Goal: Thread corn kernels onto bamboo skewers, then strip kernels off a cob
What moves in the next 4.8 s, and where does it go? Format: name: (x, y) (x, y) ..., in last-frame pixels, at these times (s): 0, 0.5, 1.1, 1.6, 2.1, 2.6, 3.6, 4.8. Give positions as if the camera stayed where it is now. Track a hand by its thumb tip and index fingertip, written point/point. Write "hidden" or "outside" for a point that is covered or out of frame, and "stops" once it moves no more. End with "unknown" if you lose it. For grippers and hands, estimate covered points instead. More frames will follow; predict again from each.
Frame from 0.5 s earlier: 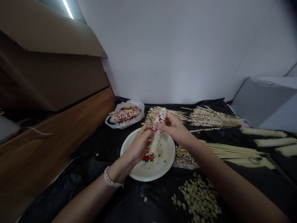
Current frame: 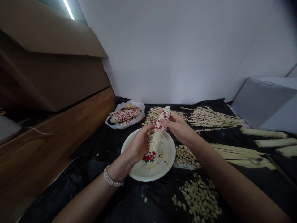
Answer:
left hand: (154, 127)/(158, 127) (156, 132)/(155, 127) (157, 127)/(156, 126) (154, 129)/(155, 128) (155, 127)/(156, 126) (154, 136)/(154, 130) (155, 127)/(156, 128) (153, 130)/(153, 128)
right hand: (160, 120)/(159, 113) (157, 122)/(159, 120) (160, 118)/(161, 115) (160, 121)/(160, 116) (160, 119)/(160, 113) (157, 123)/(158, 118) (159, 120)/(161, 116) (158, 123)/(160, 115)

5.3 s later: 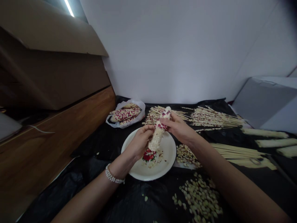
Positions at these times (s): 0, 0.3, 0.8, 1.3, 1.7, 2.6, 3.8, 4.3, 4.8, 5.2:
left hand: (156, 132)/(157, 130) (156, 126)/(157, 127) (157, 131)/(156, 129) (155, 132)/(155, 131) (155, 127)/(157, 128) (154, 138)/(155, 131) (154, 123)/(157, 127) (157, 131)/(157, 129) (156, 126)/(159, 127) (158, 127)/(159, 128)

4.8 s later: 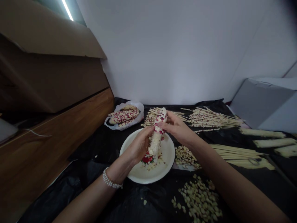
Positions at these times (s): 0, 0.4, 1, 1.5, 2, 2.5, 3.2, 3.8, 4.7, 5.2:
left hand: (155, 128)/(158, 129) (157, 129)/(158, 129) (154, 135)/(157, 132) (155, 132)/(158, 131) (156, 142)/(159, 133) (161, 133)/(164, 135) (159, 126)/(165, 129) (160, 133)/(166, 131) (161, 132)/(166, 131) (158, 139)/(165, 131)
right hand: (158, 124)/(158, 116) (158, 123)/(159, 118) (154, 126)/(158, 121) (157, 124)/(158, 119) (153, 127)/(156, 122) (156, 122)/(159, 118) (160, 120)/(162, 117) (157, 123)/(161, 120) (159, 122)/(160, 119) (158, 123)/(161, 122)

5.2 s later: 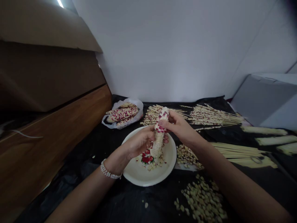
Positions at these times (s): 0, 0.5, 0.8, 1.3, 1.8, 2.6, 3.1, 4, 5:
left hand: (159, 139)/(166, 130) (164, 132)/(169, 130) (164, 135)/(169, 131) (164, 130)/(167, 133) (160, 133)/(163, 129) (160, 129)/(163, 128) (158, 130)/(164, 128) (158, 138)/(163, 129) (160, 128)/(165, 129)

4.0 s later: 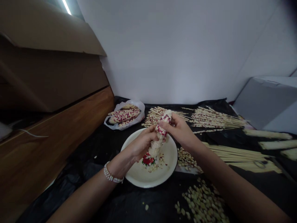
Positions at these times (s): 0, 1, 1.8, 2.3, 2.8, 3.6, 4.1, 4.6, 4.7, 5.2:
left hand: (159, 140)/(164, 130) (162, 129)/(166, 131) (167, 130)/(171, 133) (162, 134)/(167, 135) (161, 130)/(167, 130) (158, 141)/(165, 131) (163, 132)/(168, 129) (160, 134)/(167, 128) (160, 131)/(167, 128) (159, 137)/(166, 130)

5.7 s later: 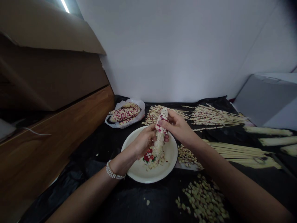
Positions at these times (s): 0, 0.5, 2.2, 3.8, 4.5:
left hand: (158, 140)/(165, 129) (161, 135)/(165, 132) (161, 134)/(167, 129) unknown

